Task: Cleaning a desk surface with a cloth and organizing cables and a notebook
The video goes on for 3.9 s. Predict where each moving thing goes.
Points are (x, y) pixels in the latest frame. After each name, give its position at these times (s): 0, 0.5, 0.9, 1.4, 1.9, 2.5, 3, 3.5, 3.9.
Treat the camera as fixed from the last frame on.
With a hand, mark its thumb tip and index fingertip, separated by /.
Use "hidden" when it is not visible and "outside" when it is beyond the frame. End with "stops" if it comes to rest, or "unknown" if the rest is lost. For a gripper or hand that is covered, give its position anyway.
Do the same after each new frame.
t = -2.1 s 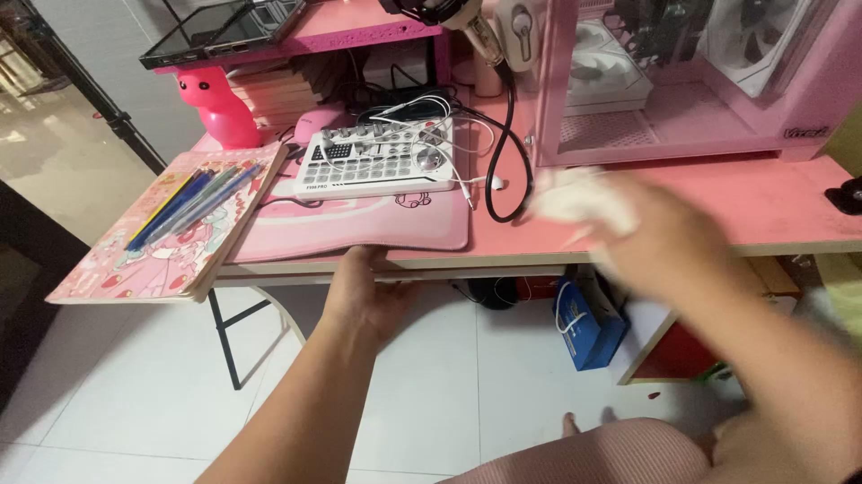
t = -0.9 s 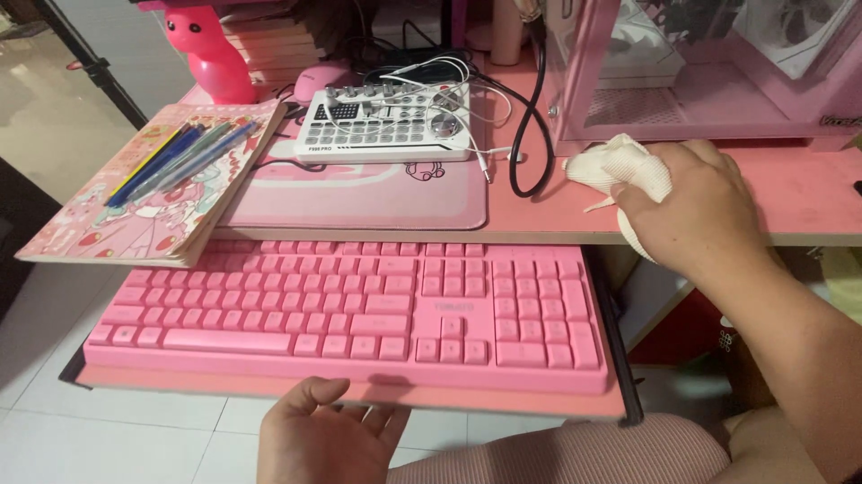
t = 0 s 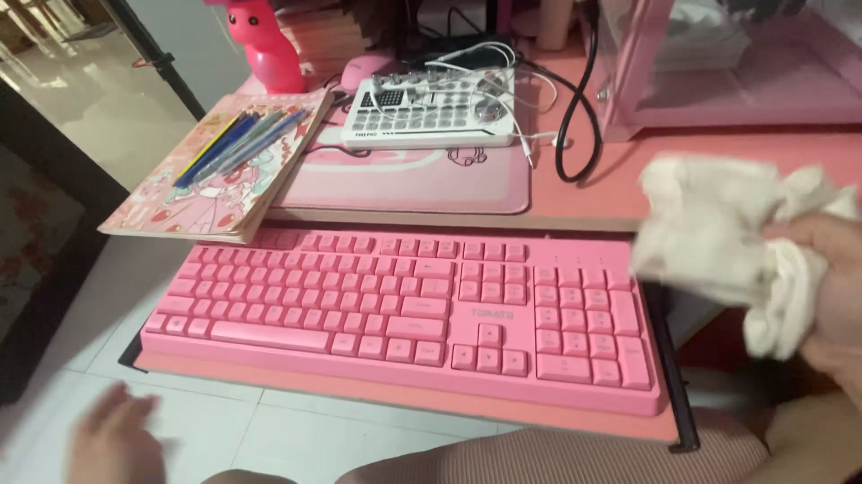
white cloth: (734, 242) (672, 310) (668, 311) (651, 208) (756, 194) (754, 182) (794, 175) (635, 187) (647, 186)
left hand: (142, 432)/(149, 397) (163, 356)/(163, 323) (162, 357)/(163, 325) (424, 208)/(403, 172) (501, 197)/(507, 184) (505, 210)/(505, 179) (513, 225)/(500, 174) (495, 230)/(483, 179) (466, 237)/(462, 185)
right hand: (773, 230)/(755, 227) (693, 289)/(679, 290) (686, 288)/(665, 288) (601, 226)/(585, 224) (678, 193)/(690, 163) (671, 182)/(707, 147) (715, 179)/(736, 132) (618, 187)/(602, 155) (617, 186)/(608, 156)

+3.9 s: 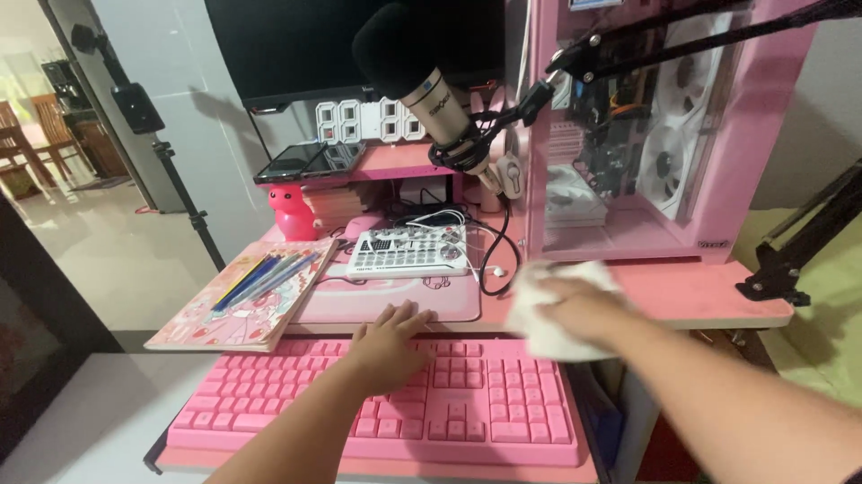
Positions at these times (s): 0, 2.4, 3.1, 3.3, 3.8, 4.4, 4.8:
white cloth: (563, 309) (576, 294) (676, 299) (656, 301) (700, 294) (575, 305) (670, 296)
right hand: (541, 310)/(534, 289) (545, 293)/(544, 262) (619, 295)/(629, 267) (606, 297)/(616, 272) (649, 294)/(672, 270) (566, 321)/(555, 294) (642, 298)/(632, 275)

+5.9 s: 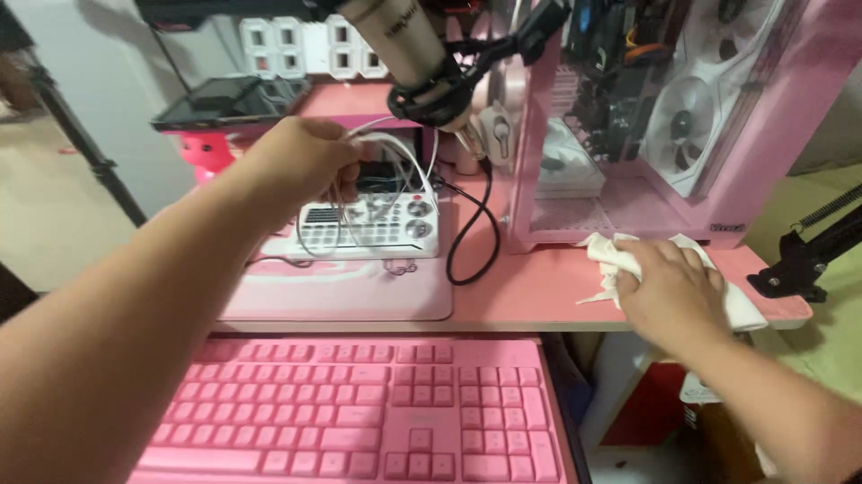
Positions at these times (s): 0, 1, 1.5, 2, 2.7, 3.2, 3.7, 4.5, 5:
white wired earphones: (370, 175) (421, 327) (434, 238) (429, 247) (427, 298) (361, 318) (322, 348) (353, 352) (367, 388)
white audio mixer: (366, 225) (366, 225) (360, 240) (358, 242) (345, 276) (343, 263) stops
left hand: (368, 145)/(367, 164) (405, 223)/(410, 240) (302, 222)/(301, 231) (282, 213)/(302, 232) (278, 234)/(270, 268) (422, 306)/(436, 303) (290, 219)/(314, 233) (384, 249)/(411, 288) (363, 257)/(375, 295)
right hand: (624, 275)/(623, 242) (382, 332)/(385, 319) (428, 231)/(431, 228) (421, 243)/(425, 238) (418, 290)/(424, 288) (410, 339)/(410, 330) (433, 365)/(412, 338) (407, 303)/(397, 289) (398, 330)/(405, 284)

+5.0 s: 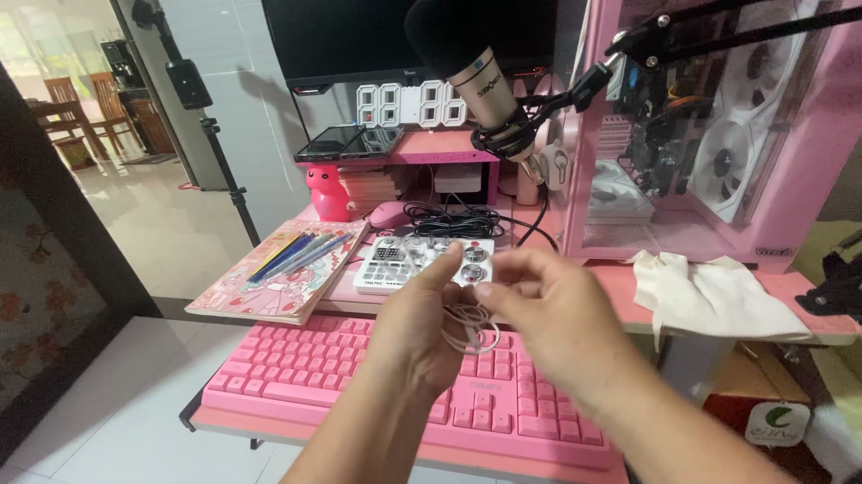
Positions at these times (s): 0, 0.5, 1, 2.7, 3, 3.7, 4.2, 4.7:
white cloth: (714, 296) (714, 296) (714, 296) (714, 296) (714, 296) (627, 294) (626, 298) (620, 290)
white wired earphones: (465, 309) (431, 259) (451, 244) hidden hidden hidden hidden hidden
left hand: (453, 241)/(458, 272) (442, 238)/(473, 269) (470, 231)/(520, 262) (526, 271)/(533, 280) (514, 276)/(519, 282) (533, 292)/(541, 292) (467, 298)/(472, 298) (442, 306)/(448, 292)
right hand: (478, 291)/(483, 262) (477, 295)/(464, 313) (482, 289)/(496, 320) unknown

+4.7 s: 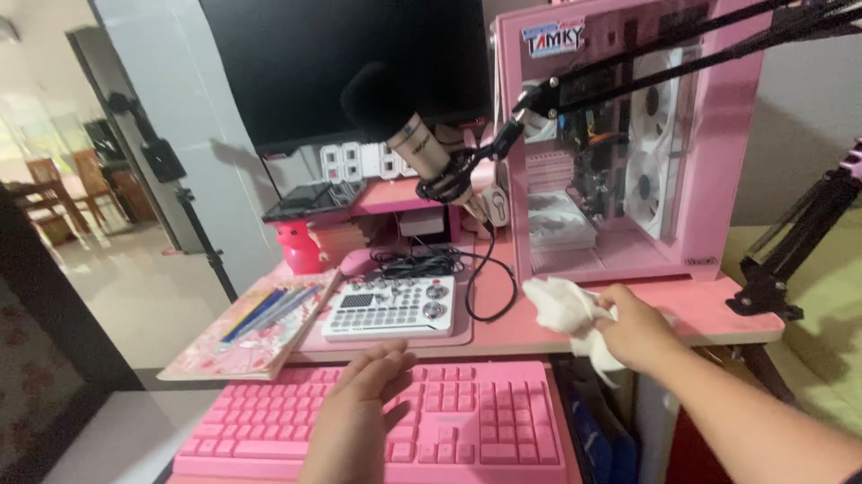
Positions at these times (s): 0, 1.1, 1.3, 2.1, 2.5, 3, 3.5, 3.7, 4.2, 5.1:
white cloth: (582, 320) (273, 324) (256, 298) (337, 298) (326, 321) (329, 319) (335, 272) (328, 299) (318, 287) (362, 265)
white audio mixer: (391, 307) (391, 307) (391, 307) (391, 307) (391, 307) (391, 307) (409, 290) (403, 304) (366, 297) (366, 297)
bunch of pens: (269, 313) (269, 313) (269, 313) (269, 313) (269, 313) (269, 313) (269, 313) (269, 313) (269, 313) (305, 306)
left hand: (400, 358)/(408, 343) (298, 331)/(301, 322) (252, 299)/(244, 287) (348, 289)/(335, 308) (332, 316)/(328, 338) (349, 300)/(352, 326) (345, 255)/(356, 272) (343, 269)/(355, 283) (344, 270)/(366, 283) (310, 325)/(300, 310)
right hand: (596, 321)/(604, 315) (595, 304)/(598, 301) (584, 311)/(594, 310) (589, 320)/(597, 315) (590, 320)/(600, 314) (482, 348)/(489, 317) (483, 355)/(506, 288) (485, 347)/(499, 291) (456, 340)/(485, 295) (351, 250)/(370, 239)

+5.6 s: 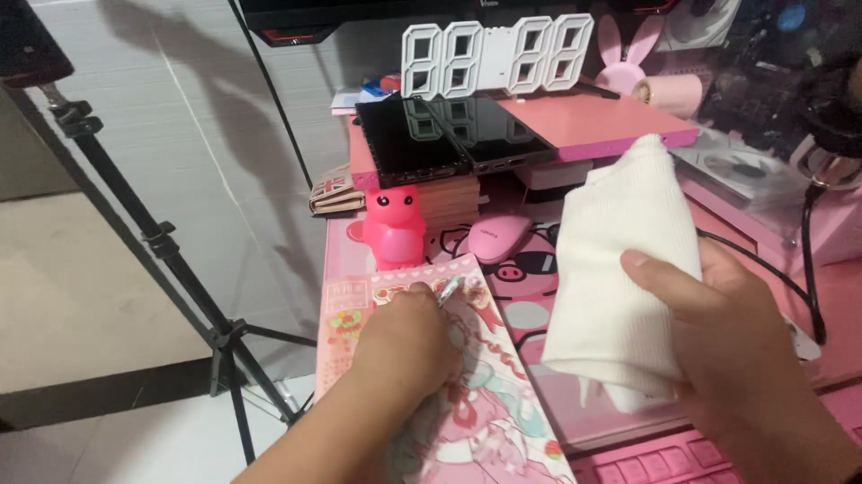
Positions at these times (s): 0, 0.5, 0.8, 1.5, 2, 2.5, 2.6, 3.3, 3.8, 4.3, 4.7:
white cloth: (622, 276) (521, 331) (507, 334) (458, 316) (458, 316) (458, 316) (458, 316) (458, 316) (458, 316) (458, 316) (410, 345)
bunch of pens: (424, 302) (372, 216) (382, 299) (338, 380) (378, 392) (421, 376) (422, 384) (532, 81) (520, 124) (540, 128) (540, 128)
left hand: (435, 375)/(420, 318) (436, 215)/(402, 228) (443, 299)/(426, 334) (411, 377)/(407, 389) (430, 434)/(443, 416) (411, 354)/(397, 363) (391, 335)/(372, 338) (413, 334)/(403, 311) (417, 343)/(407, 315) (414, 335)/(410, 319) (388, 381)/(378, 330)
right hand: (632, 255)/(627, 250) (525, 334)/(559, 274) (510, 342)/(521, 282) (411, 351)/(410, 238) (331, 359)/(355, 346) (411, 356)/(405, 345) (488, 329)/(426, 321) (526, 99)/(580, 119) (505, 78)/(520, 122) (519, 150)/(516, 162) (435, 404)/(397, 371)

